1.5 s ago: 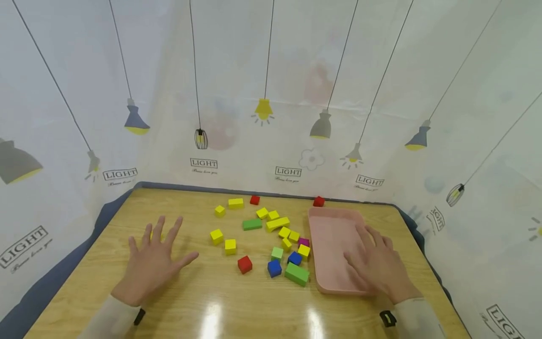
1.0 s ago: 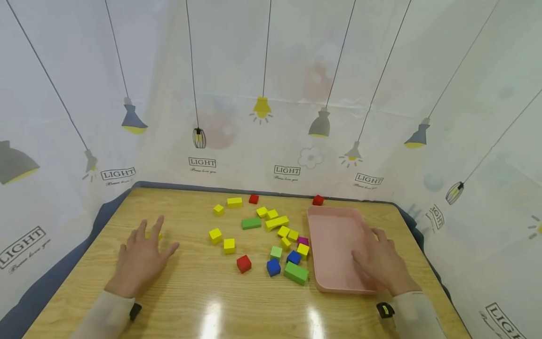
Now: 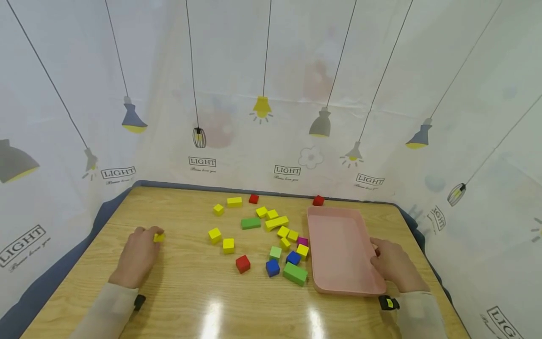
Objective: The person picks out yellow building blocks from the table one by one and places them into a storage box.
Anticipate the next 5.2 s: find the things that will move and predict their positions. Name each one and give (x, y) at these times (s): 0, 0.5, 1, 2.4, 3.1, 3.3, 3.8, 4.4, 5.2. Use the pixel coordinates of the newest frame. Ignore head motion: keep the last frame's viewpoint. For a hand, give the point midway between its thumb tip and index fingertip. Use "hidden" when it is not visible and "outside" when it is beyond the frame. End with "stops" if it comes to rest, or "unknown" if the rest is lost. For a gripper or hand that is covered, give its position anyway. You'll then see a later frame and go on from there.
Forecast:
yellow block: (158, 237) (161, 236) (181, 231) (299, 256) (350, 272) (363, 276) (359, 279) (354, 278) (354, 278)
left hand: (167, 234) (170, 233) (190, 228) (301, 254) (350, 271) (360, 275) (359, 274) (337, 257) (304, 246)

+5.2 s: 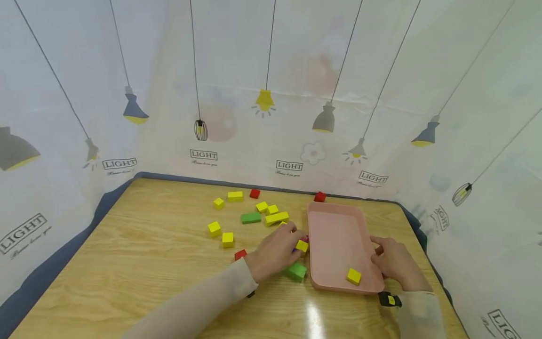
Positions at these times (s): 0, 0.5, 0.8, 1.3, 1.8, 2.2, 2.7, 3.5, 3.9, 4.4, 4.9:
yellow block: (302, 247) (302, 246) (303, 247) (302, 247) (301, 243) (300, 239) (308, 245) (335, 264) (341, 271) (336, 277) (336, 277)
left hand: (303, 243) (304, 243) (305, 244) (304, 244) (304, 241) (303, 237) (310, 243) (335, 262) (340, 267) (336, 262) (318, 246)

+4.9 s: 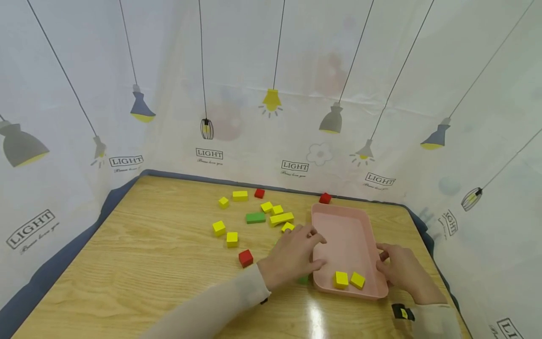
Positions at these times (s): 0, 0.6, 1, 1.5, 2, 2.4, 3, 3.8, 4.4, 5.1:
narrow yellow block: (289, 240) (289, 240) (289, 240) (289, 237) (291, 238) (291, 238) (295, 236) (314, 247) (323, 268) (323, 275)
left hand: (324, 248) (302, 232) (296, 231) (293, 237) (294, 237) (295, 237) (299, 235) (318, 246) (327, 267) (329, 270)

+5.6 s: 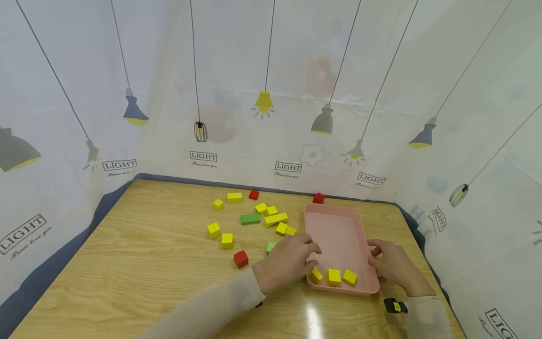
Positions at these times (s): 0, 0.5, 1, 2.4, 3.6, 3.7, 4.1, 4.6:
left hand: (317, 255) (304, 239) (298, 232) (297, 230) (292, 231) (291, 230) (292, 229) (298, 227)

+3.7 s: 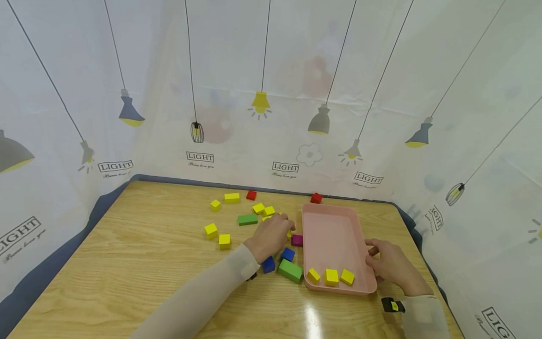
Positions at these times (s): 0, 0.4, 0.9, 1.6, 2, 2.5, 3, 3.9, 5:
yellow block: (289, 234) (289, 231) (294, 229) (307, 238) (312, 245) (318, 255) (321, 261) (317, 264) (317, 264)
left hand: (289, 231) (290, 229) (295, 227) (308, 236) (313, 243) (318, 251) (324, 257) (320, 250) (288, 228)

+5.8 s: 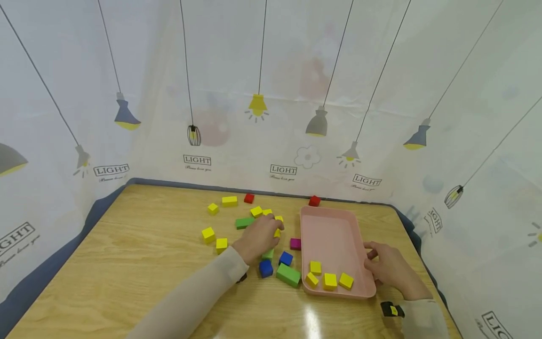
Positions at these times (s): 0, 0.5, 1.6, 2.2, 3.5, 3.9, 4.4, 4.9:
yellow block: (277, 233) (276, 235) (279, 234) (287, 230) (319, 247) (333, 259) (342, 265) (338, 269)
left hand: (282, 232) (281, 234) (283, 232) (292, 228) (322, 244) (336, 257) (343, 262) (336, 256)

